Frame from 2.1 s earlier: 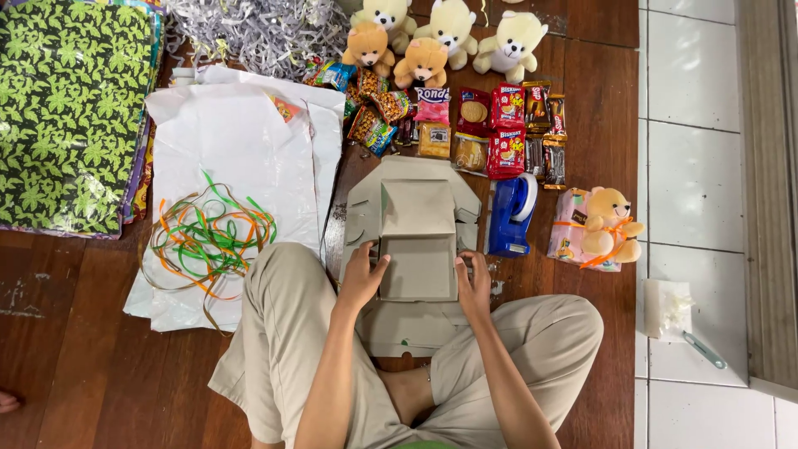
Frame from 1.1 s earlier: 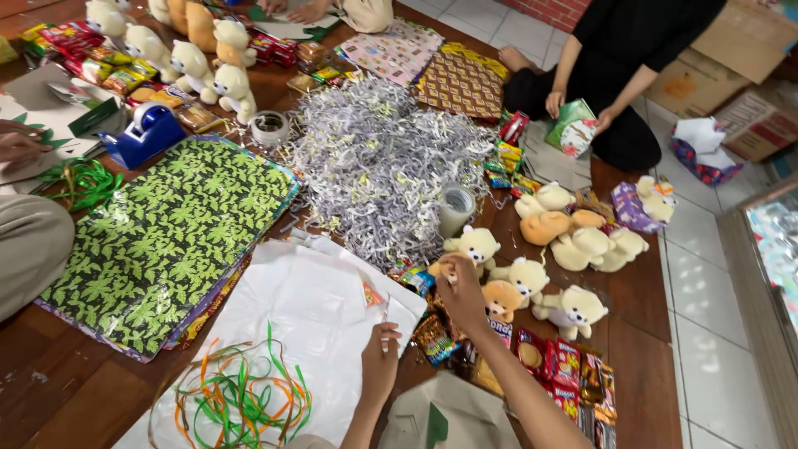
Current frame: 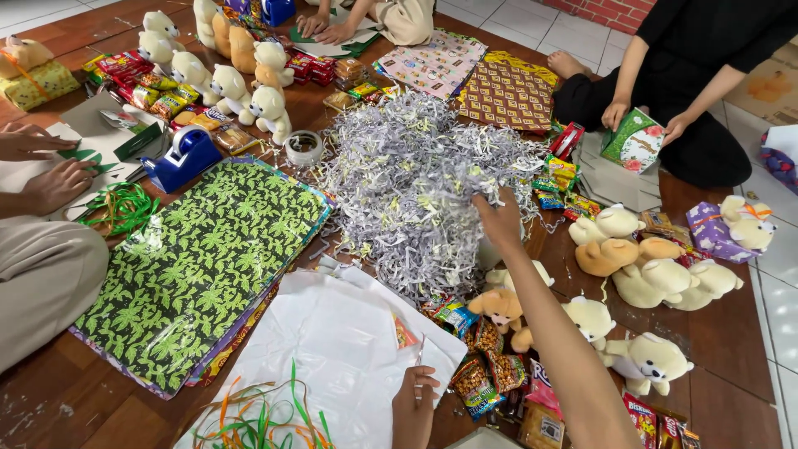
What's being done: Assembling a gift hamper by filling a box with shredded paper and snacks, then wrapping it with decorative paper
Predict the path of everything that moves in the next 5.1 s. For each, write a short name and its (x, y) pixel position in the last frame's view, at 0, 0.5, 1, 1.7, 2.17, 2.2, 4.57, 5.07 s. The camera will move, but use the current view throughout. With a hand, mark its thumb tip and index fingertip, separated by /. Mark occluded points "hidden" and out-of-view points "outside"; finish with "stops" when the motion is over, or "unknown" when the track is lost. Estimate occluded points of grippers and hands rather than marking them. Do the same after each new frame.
handful of shredded paper: (474, 193) (453, 258) (430, 404) outside outside outside hidden outside
left hand: (426, 384)/(434, 374) (416, 363)/(411, 345) (410, 412)/(431, 391) (441, 438)/(450, 437) outside outside unknown
right hand: (478, 195)/(502, 187) (485, 273)/(503, 251) (432, 444)/(445, 389) outside outside outside (417, 371)/(414, 367) outside

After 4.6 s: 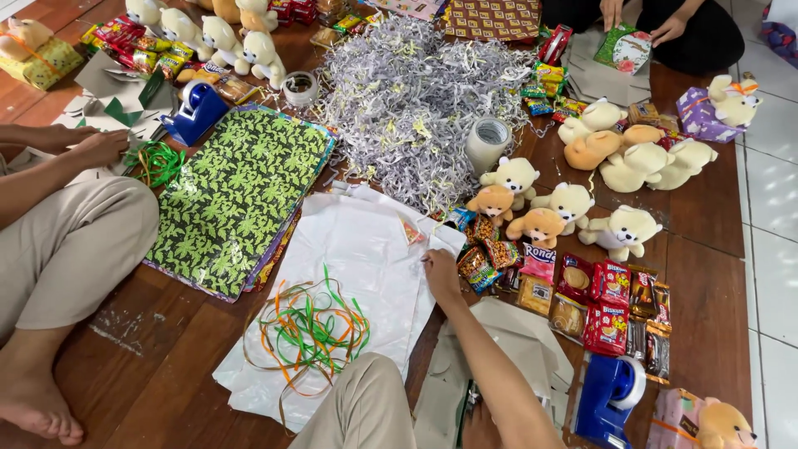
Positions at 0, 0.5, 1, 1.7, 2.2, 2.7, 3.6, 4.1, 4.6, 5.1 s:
handful of shredded paper: hidden (504, 437) (499, 410) outside outside outside (498, 440) (503, 431) (498, 424) (492, 428)
right hand: (427, 262)/(424, 259) (511, 424)/(502, 408) (497, 434)/(501, 414) (502, 413)/(492, 391) (478, 403)/(480, 386) (481, 426)/(481, 424) outside outside outside/(495, 446) (503, 429)/(508, 410)

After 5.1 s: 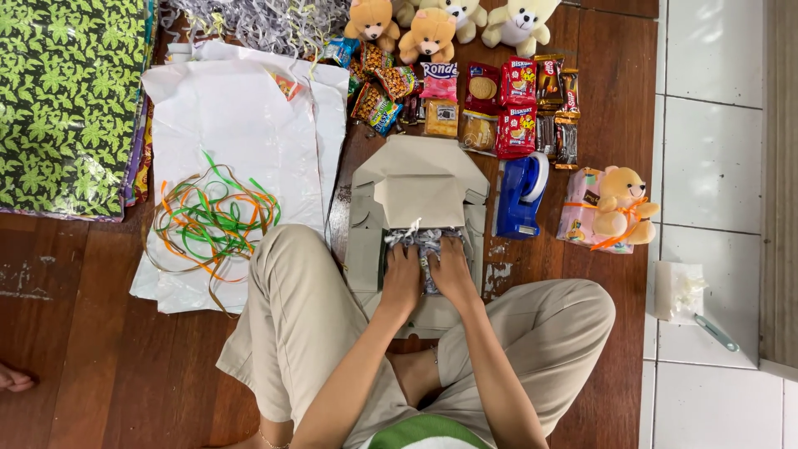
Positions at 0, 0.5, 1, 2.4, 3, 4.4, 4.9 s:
left hand: (415, 275)/(414, 254) (398, 249)/(403, 247) (387, 236)/(383, 226) (418, 256)/(410, 237) (388, 236)/(391, 233) (380, 235)/(386, 229) (418, 250)/(418, 250)
right hand: (433, 253)/(437, 237) (409, 250)/(408, 243) (405, 248)/(398, 245) (431, 251)/(440, 232) (435, 248)/(440, 231) (392, 282)/(392, 281) (432, 248)/(444, 232)

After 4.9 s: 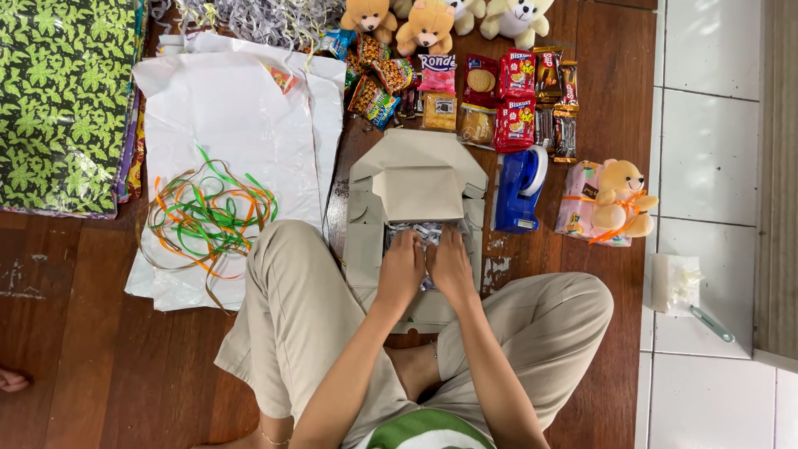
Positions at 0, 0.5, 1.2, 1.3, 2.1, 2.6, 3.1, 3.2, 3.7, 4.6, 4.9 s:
colourful peanut snack packet: (394, 74) (394, 74) (394, 74) (394, 74) (394, 74) (394, 74) (390, 73) (389, 71) (398, 205) (417, 238) (412, 232)
left hand: (417, 244)/(417, 244) (410, 239)/(416, 240) (392, 239)/(388, 228) (391, 238)/(389, 227) (392, 236)/(387, 225) (396, 231)/(386, 220) (395, 222)/(383, 208) (394, 222)/(383, 207) (363, 208)/(359, 191) (379, 222)/(373, 211) (408, 228)/(386, 210)
right hand: (431, 242)/(443, 227) (465, 242)/(461, 225) (467, 250)/(467, 234) (468, 251)/(468, 234) (482, 242)/(484, 224) (414, 129)/(413, 113) (382, 81)/(405, 55) (382, 78)/(405, 53) (400, 229)/(404, 182) (426, 237)/(431, 229) (416, 228)/(429, 219)

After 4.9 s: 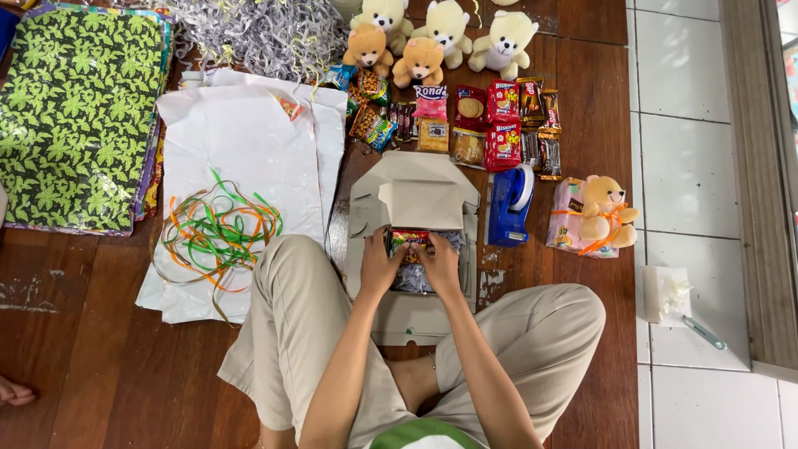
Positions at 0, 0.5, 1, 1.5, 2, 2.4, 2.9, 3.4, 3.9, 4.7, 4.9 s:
pink Ronde snack packet: (431, 102) (431, 102) (431, 102) (431, 102) (431, 102) (431, 102) (431, 102) (431, 102) (431, 102) (431, 96) (442, 137)
left hand: (407, 242)/(386, 226) (408, 243)/(388, 229) (406, 244)/(387, 229) (405, 241)/(387, 227) (402, 240)/(387, 226) (401, 240)/(386, 225) (400, 238)/(386, 225) (385, 230)/(382, 223) (379, 225)/(379, 219) (366, 223)/(368, 217) (368, 224)/(367, 215)
right hand: (414, 241)/(426, 233) (406, 268)/(405, 267) (411, 263)/(405, 264) (473, 240)/(473, 230) (463, 255)/(462, 253) (471, 246)/(468, 235) (469, 254)/(463, 241) (471, 242)/(461, 235) (460, 181)/(457, 169) (414, 105)/(449, 81) (422, 142)/(462, 121)

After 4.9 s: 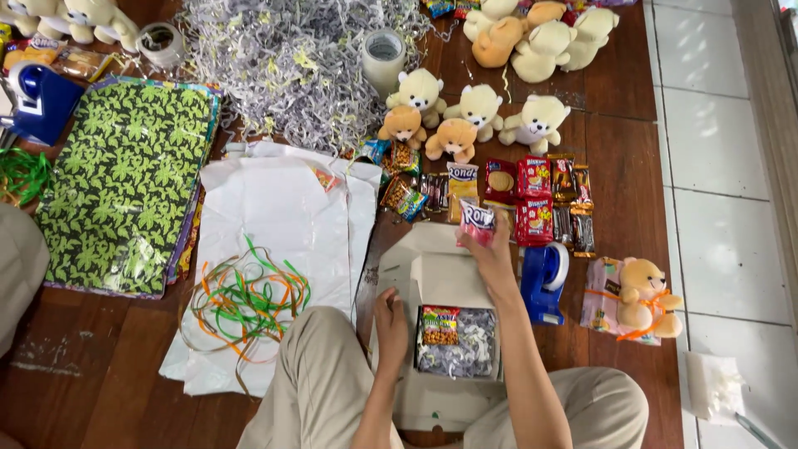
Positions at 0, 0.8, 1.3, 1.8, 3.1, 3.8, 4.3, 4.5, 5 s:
pink Ronde snack packet: (476, 223) (439, 347) (458, 339) (436, 348) stops
yellow biscuit packet: (459, 210) (459, 210) (459, 210) (459, 210) (460, 205) (488, 305) (469, 321) stops
left hand: (396, 301)/(395, 289) (412, 308)/(407, 297) (409, 307)/(406, 295) (422, 310)/(417, 298) stops
right hand: (457, 231)/(496, 207) (436, 359)/(438, 337) (465, 350)/(470, 334) (446, 359)/(454, 339) (459, 219)/(460, 188) (492, 307)/(486, 285) (473, 324)/(471, 310) (474, 322)/(473, 309) (475, 322)/(478, 309)

